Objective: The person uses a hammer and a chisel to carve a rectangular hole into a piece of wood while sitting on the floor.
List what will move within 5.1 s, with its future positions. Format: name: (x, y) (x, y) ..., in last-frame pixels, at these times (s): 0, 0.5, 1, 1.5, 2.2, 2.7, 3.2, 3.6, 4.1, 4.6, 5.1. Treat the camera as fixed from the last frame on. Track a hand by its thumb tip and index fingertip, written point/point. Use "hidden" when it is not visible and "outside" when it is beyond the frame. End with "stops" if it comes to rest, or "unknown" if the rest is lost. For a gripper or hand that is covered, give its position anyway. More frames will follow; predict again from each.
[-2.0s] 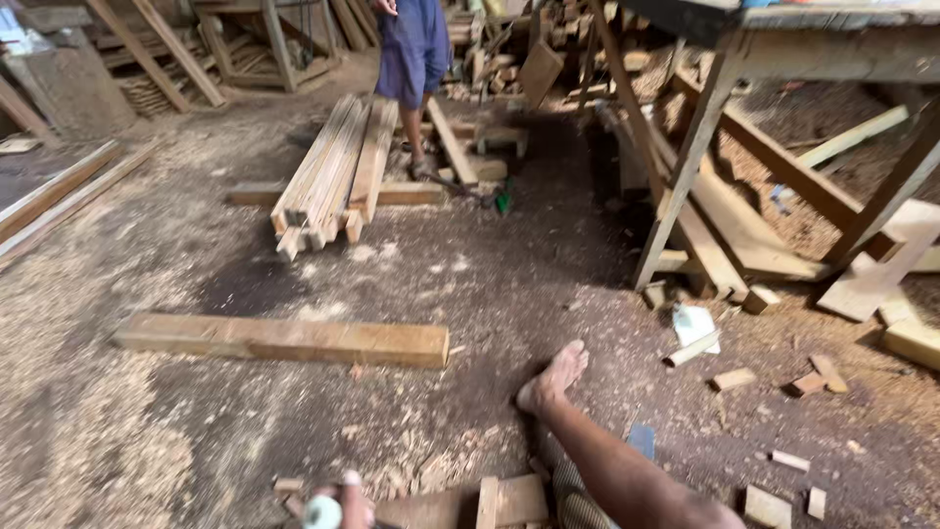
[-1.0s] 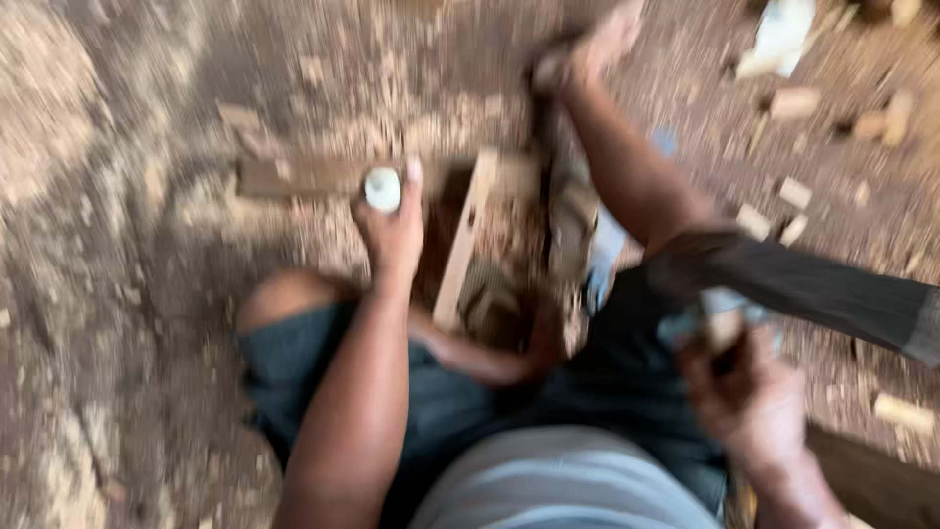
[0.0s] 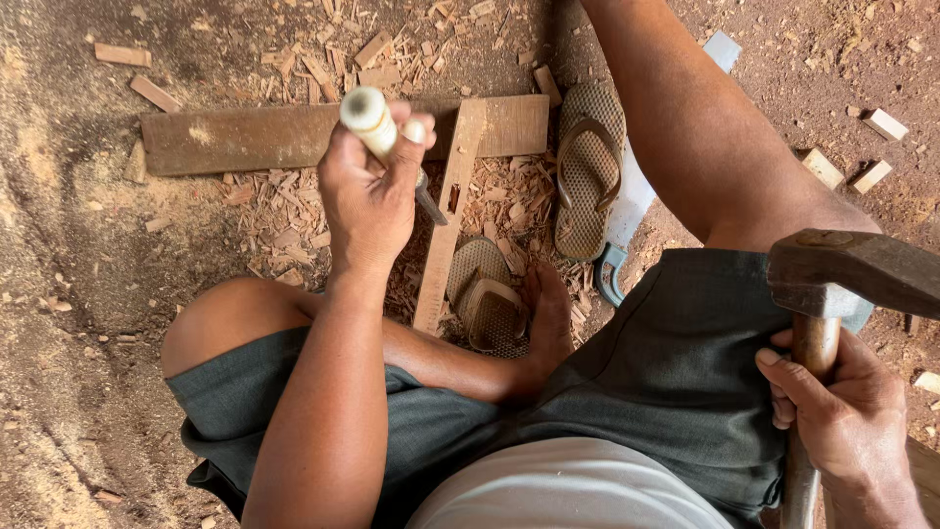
white-handled narrow chisel: (394, 151) (531, 255) (508, 201) (486, 198) (476, 206) (458, 189) (456, 174) (449, 153) (461, 171) (475, 171) (474, 170)
wooden-handled hammer: (815, 338) (834, 354) (776, 299) (784, 271) (765, 251) (782, 284) (836, 354) (838, 361) (818, 351) (819, 344) (815, 343)
left hand: (414, 131)/(402, 119) (594, 249)/(569, 237) (563, 197)/(545, 205) (524, 197)/(517, 189) (507, 199)/(508, 199) (491, 185)/(487, 201) (506, 165)/(499, 182) (499, 118)/(497, 131) (522, 169)/(494, 190) (532, 171)/(507, 189) (530, 170)/(507, 185)
right hand: (766, 356)/(778, 346) outside outside outside outside outside (806, 29)/(782, 24) (809, 370)/(803, 360) (800, 365)/(783, 355) (801, 361)/(783, 349) (793, 360)/(779, 351)

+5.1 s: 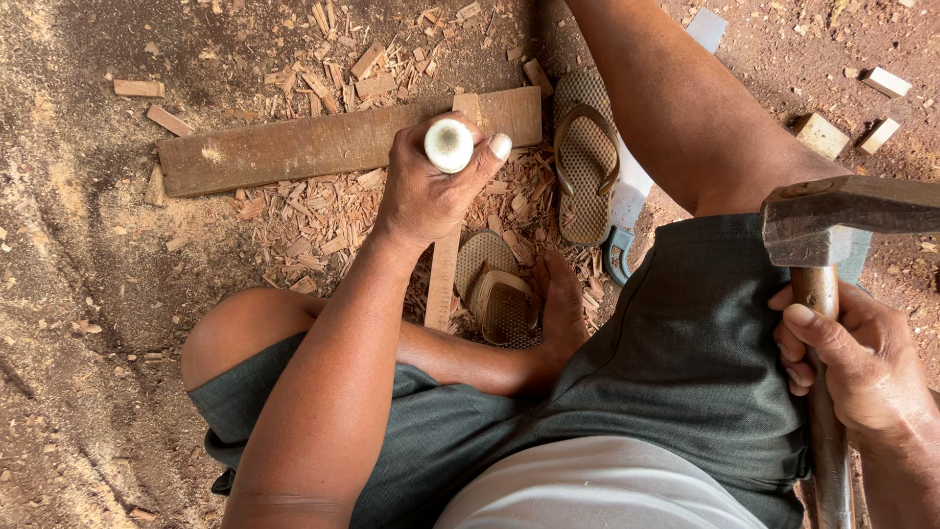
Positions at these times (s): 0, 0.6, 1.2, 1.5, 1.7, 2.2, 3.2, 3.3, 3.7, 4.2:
white-handled narrow chisel: (449, 150) (459, 154) (505, 166) (476, 171) (454, 175) (384, 189) (544, 230) (543, 228) (539, 217) (546, 207)
wooden-handled hammer: (815, 289) (813, 290) (803, 303) (536, 216) (558, 215) (636, 254) (660, 256) (660, 256) (717, 263) (731, 278)
left hand: (501, 143)/(483, 162) (509, 149)/(490, 168) (546, 170)/(528, 178) (508, 190)/(506, 174) (495, 187)/(498, 173) (449, 169)/(434, 185) (621, 233)/(597, 218) (620, 229)/(596, 215) (611, 223)/(593, 205) (608, 204)/(584, 208)
right hand: (793, 309)/(782, 304) (789, 312)/(778, 307) (747, 318)/(752, 309) (536, 256)/(563, 227) (541, 262)/(579, 240) (608, 271)/(637, 276) (631, 281)/(643, 289) (631, 280)/(644, 289) (678, 287)/(690, 294) (666, 305)/(701, 290)

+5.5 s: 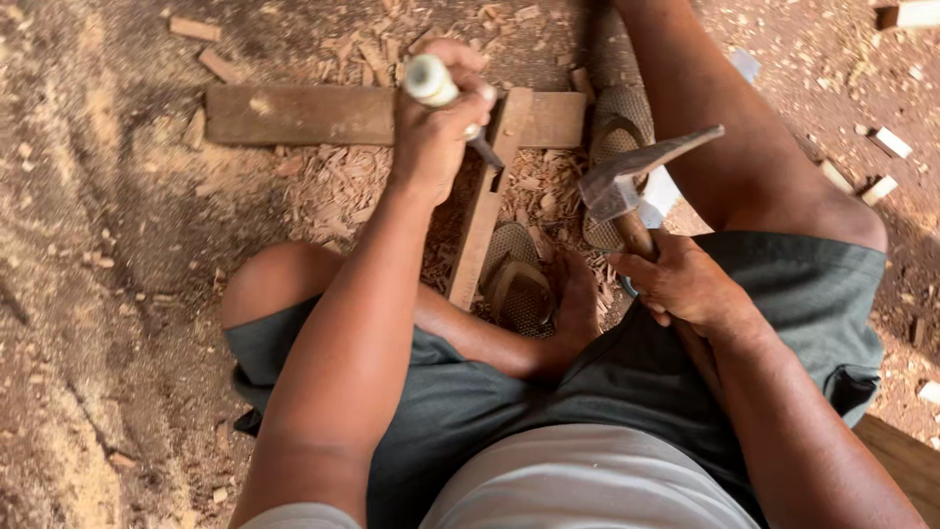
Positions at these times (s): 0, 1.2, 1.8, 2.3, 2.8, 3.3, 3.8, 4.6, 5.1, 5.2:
white-handled narrow chisel: (458, 115) (503, 149) (417, 120) (464, 136) (529, 234) (527, 232) (544, 226) (531, 171) (521, 131) (453, 139)
wooden-handled hammer: (636, 235) (591, 177) (635, 249) (631, 247) (639, 241) (640, 241) (675, 260) (626, 172) (655, 221) (653, 240)
left hand: (482, 97)/(476, 77) (549, 152)/(568, 114) (490, 85)/(485, 93) (493, 109)/(487, 110) (551, 265)/(565, 250) (551, 265)/(564, 248) (572, 225)/(573, 221) (595, 129)/(599, 78) (547, 136)/(537, 127) (507, 130)/(497, 127)
right hand: (611, 259)/(634, 276) (587, 218)/(625, 201) (610, 272)/(628, 289) (611, 270)/(629, 270) (616, 263)/(635, 279) (616, 263)/(635, 278) (644, 272)/(662, 270) (627, 213)/(662, 192) (635, 266)/(658, 246) (640, 263)/(661, 250)

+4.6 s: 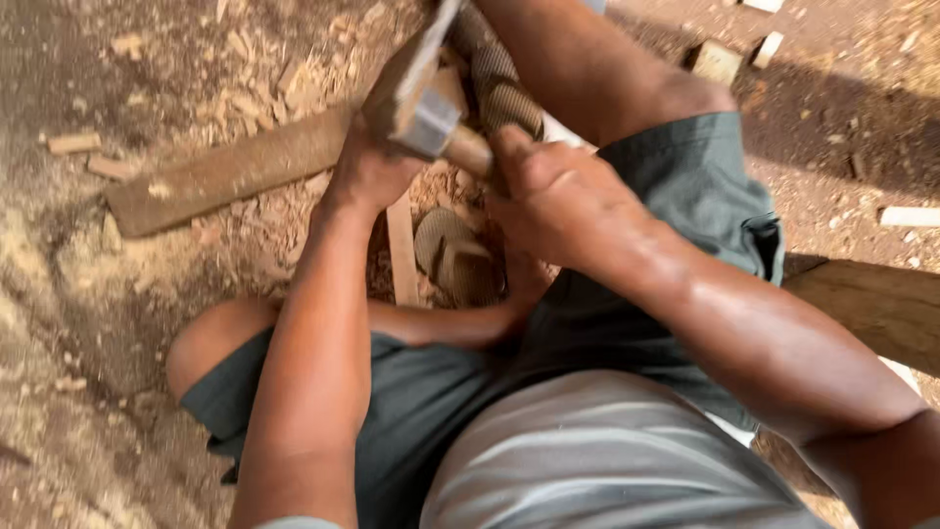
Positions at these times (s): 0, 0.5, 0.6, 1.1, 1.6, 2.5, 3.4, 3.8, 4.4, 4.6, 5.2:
white-handled narrow chisel: (382, 177) (352, 145) (259, 177) (324, 130) (396, 129) (391, 166) (319, 238) stops
wooden-handled hammer: (467, 150) (524, 183) (536, 200) (554, 209) (545, 186) (504, 203) (484, 208) (492, 199) (496, 205) (494, 205) (488, 222)
narrow wood piece with rectangular hole: (401, 228) (401, 228) (401, 228) (401, 228) (401, 228) (401, 228) (385, 212) (359, 210) (393, 204) (389, 204) (377, 220)
left hand: (441, 119)/(425, 71) (397, 141)/(383, 136) (337, 152)/(326, 152) (350, 84)/(355, 100) (440, 116)/(428, 111) (437, 160)/(429, 158) (411, 233)/(380, 229) (377, 220)/(319, 223) (391, 227)/(363, 228) (393, 226)/(363, 237) (282, 200)/(275, 198)
right hand: (485, 186)/(505, 157) (520, 230)/(539, 204) (531, 226)/(549, 207) (540, 238)/(560, 239) (518, 221)/(539, 212) (498, 244)/(525, 221) (477, 241)/(486, 237) (488, 231)/(490, 224) (485, 229)/(494, 232) (482, 232)/(494, 236) (479, 247)/(502, 253)

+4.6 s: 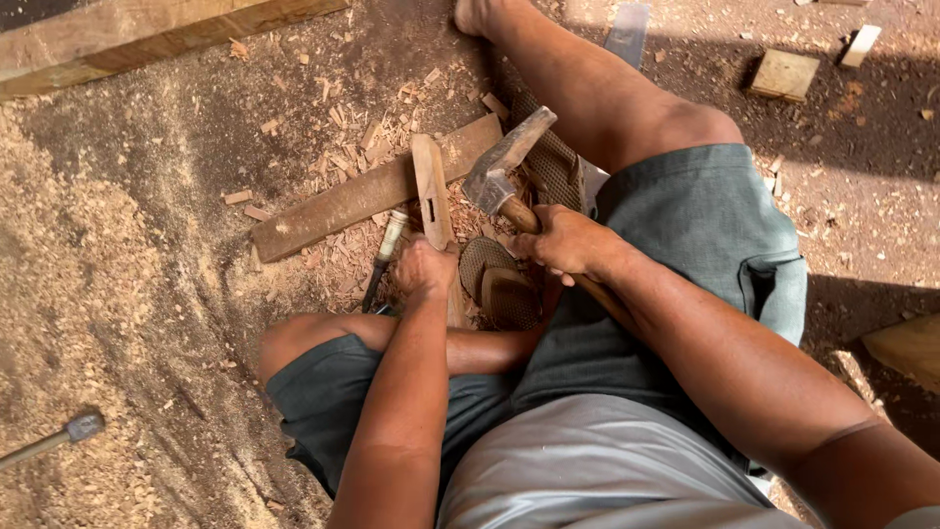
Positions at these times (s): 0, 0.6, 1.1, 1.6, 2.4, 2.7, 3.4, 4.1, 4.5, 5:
white-handled narrow chisel: (385, 257) (385, 257) (371, 241) (301, 209) (305, 294) stops
wooden-handled hammer: (520, 216) (518, 232) (519, 233) (520, 251) (546, 218) (524, 262) (533, 245) (501, 271) stops
narrow wood piece with rectangular hole: (436, 223) (412, 238) stops
green-handled wide chisel: hidden hidden hidden hidden hidden hidden (104, 421) (323, 194) (346, 210) (338, 219)
left hand: (453, 241)/(429, 253) (361, 228)/(357, 226) (392, 224)/(382, 215) (348, 190)/(352, 187) (259, 318)/(254, 311) (317, 332)/(308, 330) (146, 408)/(105, 430) (350, 196)/(337, 187) (379, 192)/(370, 198) (366, 188)/(364, 206)
right hand: (508, 243)/(525, 245) (510, 256)/(536, 261) (510, 258)/(535, 261) (519, 273)/(541, 280) (535, 244)/(551, 247) (527, 285)/(545, 284) (537, 278)/(558, 279) (495, 297)/(511, 286) (494, 294)/(509, 281) (493, 293)/(508, 270)

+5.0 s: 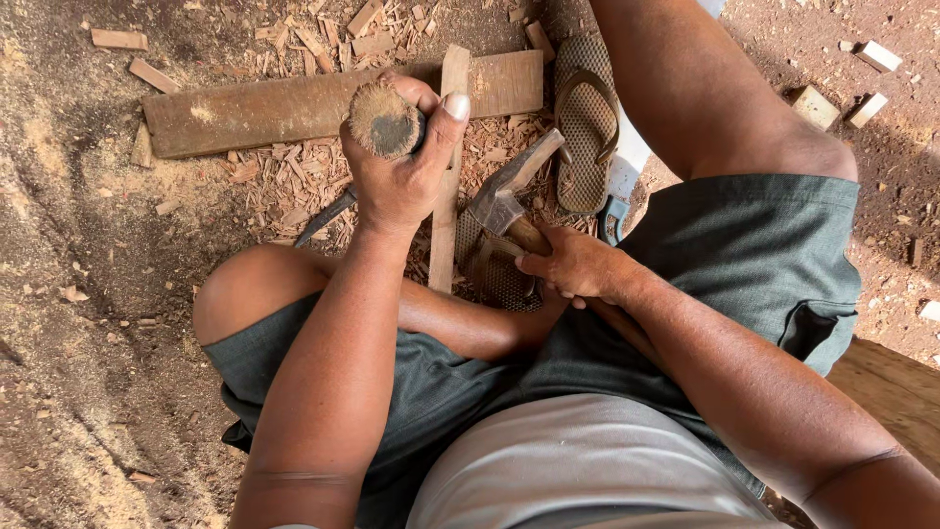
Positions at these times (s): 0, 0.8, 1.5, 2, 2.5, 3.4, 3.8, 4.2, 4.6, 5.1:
wooden-handled hammer: (527, 237) (527, 237) (525, 236) (527, 236) (526, 236) (525, 235) (528, 235) (527, 234) (528, 231) (581, 193)
green-handled wide chisel: (399, 129) (392, 132) (390, 137) (391, 163) (405, 137) (388, 152) (389, 147) (389, 165) (379, 161) (408, 125)
left hand: (459, 101)/(438, 123) (450, 106)/(429, 128) (436, 112)/(422, 128) (443, 138)/(421, 145) (455, 117)/(440, 122) (434, 125)/(416, 137) (433, 120)/(415, 135) (426, 135)/(418, 150) (416, 136)/(400, 142) (451, 106)/(445, 113)
right hand: (518, 264)/(528, 239) (518, 263)/(530, 252) (517, 262)/(530, 256) (519, 262)/(530, 254) (517, 263)/(534, 260) (517, 261)/(530, 256) (519, 261)/(533, 258) (520, 262)/(534, 258) (521, 258)/(537, 257) (559, 227)/(591, 203)

